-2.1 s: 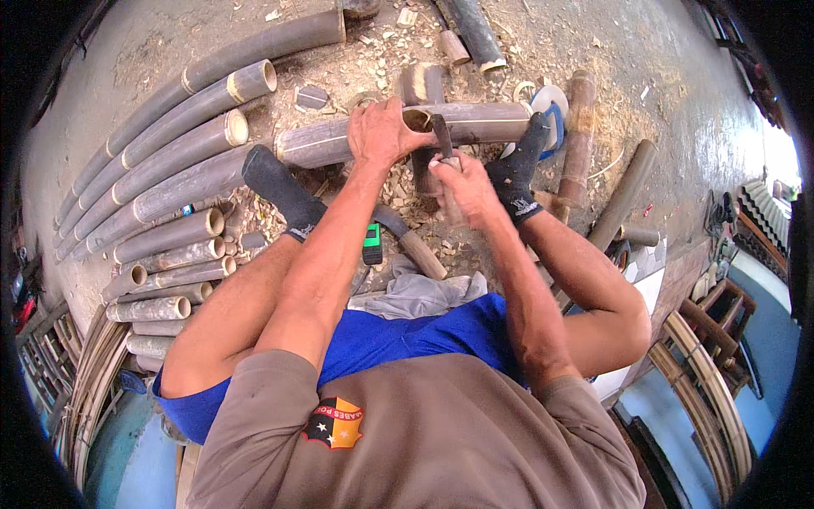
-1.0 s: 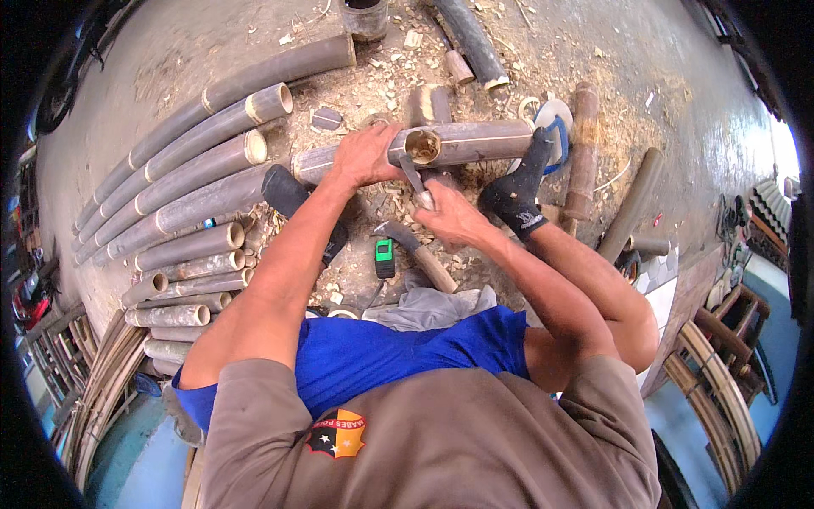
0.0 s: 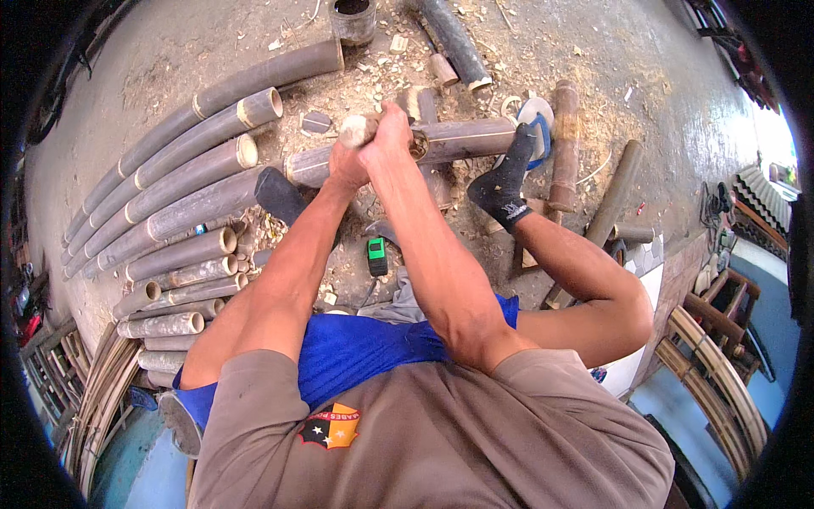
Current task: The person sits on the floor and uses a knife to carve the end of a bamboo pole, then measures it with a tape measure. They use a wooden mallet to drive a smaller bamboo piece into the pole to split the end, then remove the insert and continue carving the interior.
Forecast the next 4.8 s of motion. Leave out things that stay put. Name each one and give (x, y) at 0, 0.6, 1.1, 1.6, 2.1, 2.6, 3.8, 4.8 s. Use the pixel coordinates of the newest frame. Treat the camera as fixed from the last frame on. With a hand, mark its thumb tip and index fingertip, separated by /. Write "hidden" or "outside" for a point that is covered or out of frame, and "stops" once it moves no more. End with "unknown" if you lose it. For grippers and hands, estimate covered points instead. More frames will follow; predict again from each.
wooden-handled carving knife: (375, 132) (440, 169) (432, 157) (390, 186) (421, 185) (414, 183) (440, 227) (444, 212)
short dark gray bamboo piece: (454, 42) (454, 42) (454, 42) (454, 42) (454, 42) (454, 42) (453, 23) (397, 49)
left hand: (391, 151)/(385, 127) (427, 157)/(391, 135) (403, 166)/(382, 129) (384, 170)/(371, 140) (393, 171)/(375, 130) (396, 172)/(377, 134) (495, 81)/(467, 47) (426, 43)/(389, 19)
right hand: (386, 103)/(378, 106) (431, 182)/(436, 172) (429, 171)/(438, 168) (375, 172)/(374, 178) (406, 176)/(406, 181) (399, 191)/(402, 193) (426, 226)/(441, 226) (431, 218)/(441, 216)

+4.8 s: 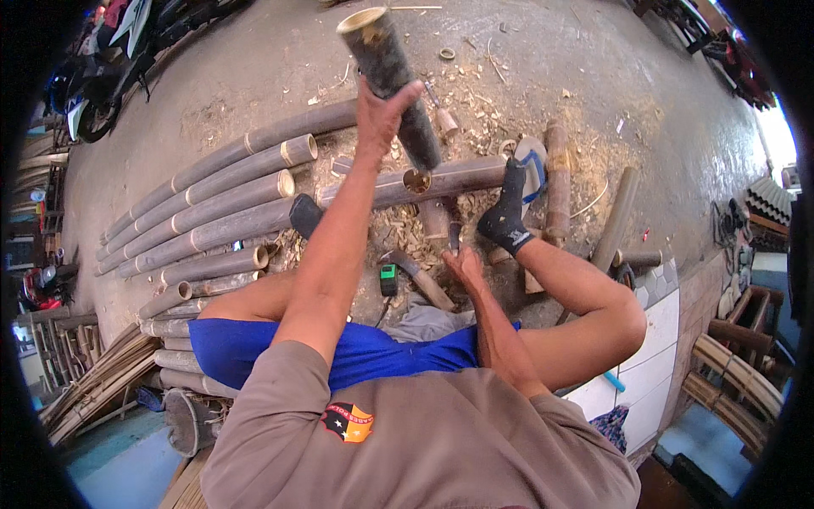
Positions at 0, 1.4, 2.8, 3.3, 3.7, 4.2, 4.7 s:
wooden-handled carving knife: (455, 248) (457, 253) (412, 141) (414, 153) (433, 151) (460, 159) (408, 151)
short dark gray bamboo piece: (394, 92) (431, 110) (387, 92) stops
left hand: (419, 90)/(395, 75) (446, 110)/(432, 111) (382, 121)/(419, 137) (384, 137)/(418, 148) (410, 123)/(438, 149) (451, 132)/(467, 157) (379, 142)/(413, 151)
right hand: (442, 252)/(453, 253) (449, 260)/(462, 250) (376, 113)/(377, 118) (374, 136)/(384, 143) (404, 122)/(409, 127) (456, 123)/(457, 130) (374, 133)/(385, 134)

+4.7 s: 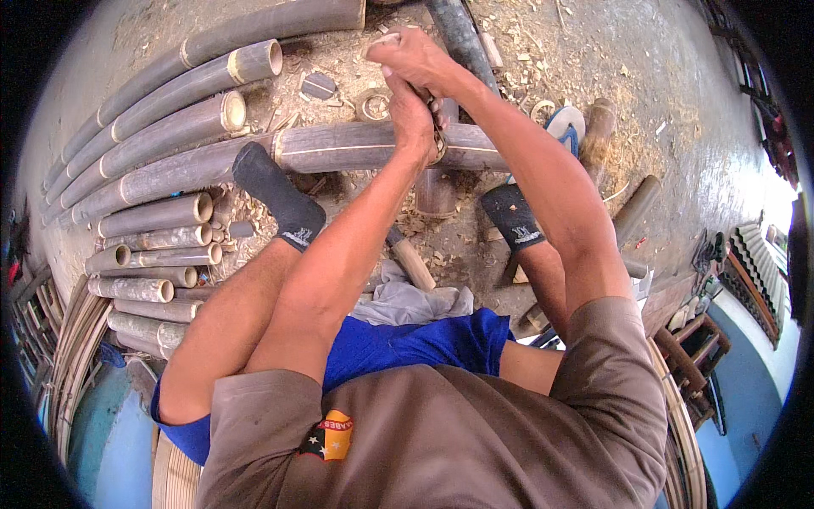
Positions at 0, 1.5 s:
wooden-handled carving knife: (421, 89) (409, 190)
left hand: (381, 69)/(430, 91) (435, 179)/(417, 122)
right hand: (375, 53)/(389, 53) (392, 189)/(406, 176)

